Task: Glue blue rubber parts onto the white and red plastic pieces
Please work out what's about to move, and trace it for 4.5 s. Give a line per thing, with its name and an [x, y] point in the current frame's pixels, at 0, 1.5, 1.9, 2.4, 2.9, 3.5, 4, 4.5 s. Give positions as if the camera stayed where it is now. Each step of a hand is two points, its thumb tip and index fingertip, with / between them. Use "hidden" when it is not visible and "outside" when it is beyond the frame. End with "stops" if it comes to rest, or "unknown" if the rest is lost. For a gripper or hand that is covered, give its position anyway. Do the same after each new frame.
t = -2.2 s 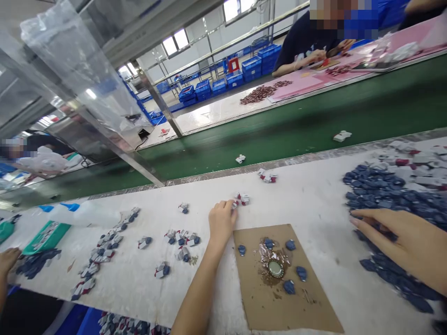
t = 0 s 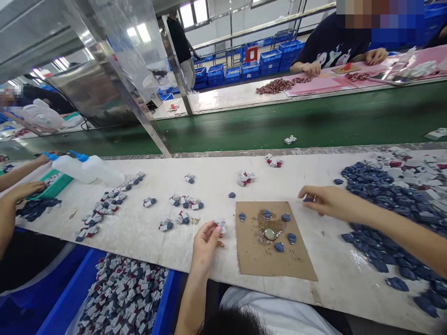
white and red plastic piece: [221, 226] [255, 233] [257, 239] [194, 213] stops
white and red plastic piece: [290, 140] [290, 140] [290, 140] [290, 140] [238, 134] [216, 217] [232, 232] [239, 237]
blue rubber part: [308, 198] [270, 245] [271, 251] hidden hidden [192, 223] stops
blue rubber part: hidden hidden hidden hidden [334, 181] [295, 231] [280, 225] [271, 234]
left hand: [224, 226]/[220, 223] [260, 247]/[250, 241] [263, 253]/[253, 247] [214, 178]/[209, 168] [239, 138]/[235, 137] [216, 213]/[215, 213] [239, 234]/[236, 226] [247, 238]/[242, 232]
right hand: [302, 199]/[301, 202] [269, 244]/[270, 248] [264, 251]/[270, 258] [334, 196]/[329, 195] [337, 180]/[336, 182] [294, 227]/[291, 233] [279, 224]/[274, 222] [273, 231]/[273, 240]

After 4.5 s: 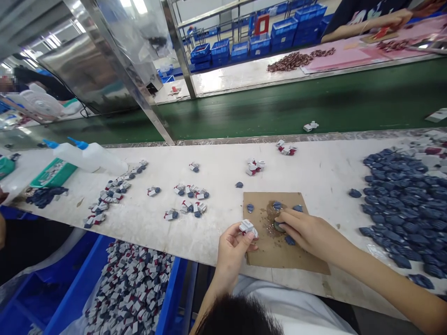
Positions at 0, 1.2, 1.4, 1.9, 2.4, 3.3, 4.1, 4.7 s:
white and red plastic piece: [248, 229] [251, 229] [255, 232] [259, 237] [251, 238] [221, 192] stops
white and red plastic piece: [311, 126] [311, 126] [311, 126] [311, 126] [311, 126] [237, 120] [230, 226] [256, 236]
blue rubber part: [279, 225] [280, 224] [276, 231] [273, 238] [263, 243] [221, 187] stops
blue rubber part: hidden hidden hidden hidden hidden [354, 186] [279, 224] [275, 238]
left hand: [257, 230]/[251, 224] [260, 233]/[252, 220] [264, 238]/[254, 223] [270, 247]/[261, 230] [257, 242]/[254, 227] [236, 128]/[233, 126] [233, 224]/[230, 221] [271, 252]/[256, 239]
right hand: [284, 223]/[283, 232] [280, 224]/[281, 226] [279, 233]/[279, 233] [272, 240]/[274, 246] [260, 241]/[262, 242] [356, 186]/[352, 194] [282, 224]/[289, 232] [277, 239]/[278, 242]

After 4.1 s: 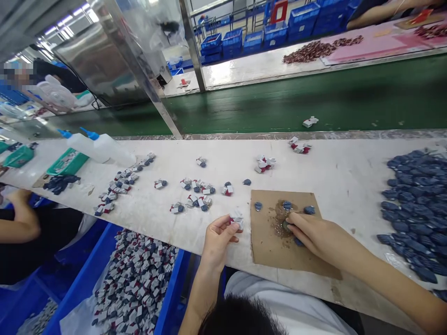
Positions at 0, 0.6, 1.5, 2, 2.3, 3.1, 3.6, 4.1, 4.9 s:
white and red plastic piece: [237, 223] [265, 235] [267, 236] [228, 179] hidden hidden [220, 190] stops
white and red plastic piece: [310, 122] [310, 122] [310, 122] [310, 122] [310, 122] [236, 163] [246, 227] [254, 231] [271, 245]
blue rubber part: [287, 224] [285, 239] [277, 236] [227, 177] hidden hidden hidden hidden hidden
blue rubber part: hidden hidden hidden hidden hidden [380, 179] [295, 226] [288, 225] [293, 248]
left hand: [240, 221]/[236, 218] [280, 253]/[263, 238] [279, 251]/[264, 239] [230, 188]/[233, 181] [230, 152]/[229, 141] [245, 160]/[240, 159] [255, 234]/[250, 227] [267, 240]/[257, 233] [294, 261]/[277, 246]
right hand: [291, 225]/[298, 234] [287, 240]/[288, 243] [271, 236]/[280, 244] [322, 213]/[311, 203] unknown

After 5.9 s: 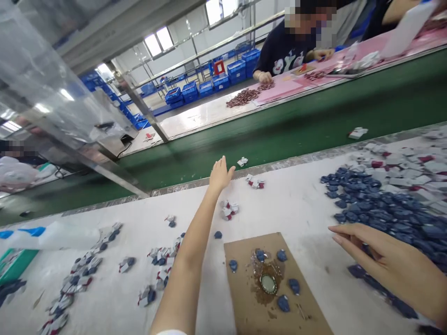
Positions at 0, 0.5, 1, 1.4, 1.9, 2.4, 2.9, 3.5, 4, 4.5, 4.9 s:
white and red plastic piece: [242, 162] [216, 192] outside outside outside outside outside hidden hidden hidden hidden
white and red plastic piece: [358, 133] [358, 133] [358, 133] [358, 133] [358, 133] [358, 133] [358, 133] [262, 158] [264, 237] [251, 304] [212, 329]
blue rubber part: hidden hidden [311, 203] [268, 292] [265, 295] outside [257, 325] hidden hidden hidden hidden
left hand: [232, 170]/[226, 161] [223, 192]/[220, 185] [207, 289]/[212, 270] [207, 316]/[213, 302] outside/[230, 323] outside [255, 331]/[253, 301] [209, 256]/[207, 240] [259, 237]/[256, 229] [255, 283]/[260, 277] [224, 295]/[229, 284]
right hand: [339, 241]/[331, 233] [318, 192]/[326, 194] [303, 204]/[301, 203] [272, 293]/[263, 284] [263, 303]/[260, 292] outside [252, 328]/[256, 323] [259, 159]/[262, 155] [262, 238]/[254, 221] [323, 184]/[328, 184] [299, 223]/[297, 224]

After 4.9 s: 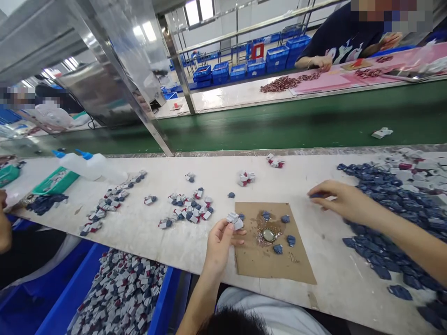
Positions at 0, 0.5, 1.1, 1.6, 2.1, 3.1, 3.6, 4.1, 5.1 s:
white and red plastic piece: [235, 221] [226, 230] [243, 237] [252, 240] [258, 248] hidden hidden hidden hidden
white and red plastic piece: [382, 133] [382, 133] [382, 133] [382, 133] [382, 133] [301, 170] [252, 191] [232, 240] [256, 245]
blue rubber part: [316, 195] [266, 231] [265, 237] [265, 244] [267, 250] hidden hidden hidden hidden
blue rubber part: hidden hidden hidden hidden hidden hidden [280, 234] [266, 231] [266, 248]
left hand: [237, 221]/[238, 221] [231, 229]/[233, 231] [247, 240]/[248, 239] [257, 248]/[259, 246] [259, 254]/[260, 252] [308, 132]/[302, 130] [252, 190]/[249, 190] [238, 244]/[233, 234] [261, 252]/[250, 251]
right hand: [309, 196]/[307, 198] [266, 234]/[276, 242] [262, 239]/[276, 243] [262, 244]/[276, 250] [267, 243]/[274, 251] [332, 165]/[335, 164] [285, 232]/[276, 236] [267, 232]/[263, 235] [261, 249]/[270, 260]

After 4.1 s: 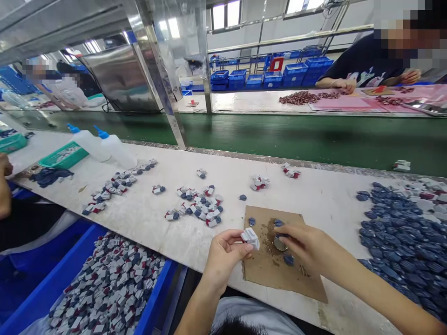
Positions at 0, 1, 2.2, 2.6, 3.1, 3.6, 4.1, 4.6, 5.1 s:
white and red plastic piece: [251, 239] [278, 240] hidden hidden hidden hidden hidden hidden hidden
white and red plastic piece: [402, 166] [402, 166] [318, 163] [261, 190] [240, 223] [249, 229] [252, 234] [259, 244] [271, 256]
blue rubber part: [281, 237] [286, 254] hidden hidden hidden hidden hidden hidden hidden
blue rubber part: hidden hidden [362, 185] [313, 224] [284, 234] [280, 241] [279, 242] [279, 237] [279, 245]
left hand: [256, 244]/[247, 235] [281, 257]/[265, 254] [353, 153]/[346, 149] [289, 177]/[287, 177] [241, 212]/[238, 212] [253, 228]/[250, 221] [256, 232]/[250, 226] [265, 240]/[257, 231] [278, 254]/[266, 239]
right hand: [283, 238]/[276, 241] [282, 254]/[288, 267] [351, 196]/[351, 197] [312, 224]/[300, 221] [285, 235]/[275, 228] [286, 239]/[275, 237] [286, 242]/[283, 246] [279, 236]/[279, 238] [276, 246]/[280, 253]

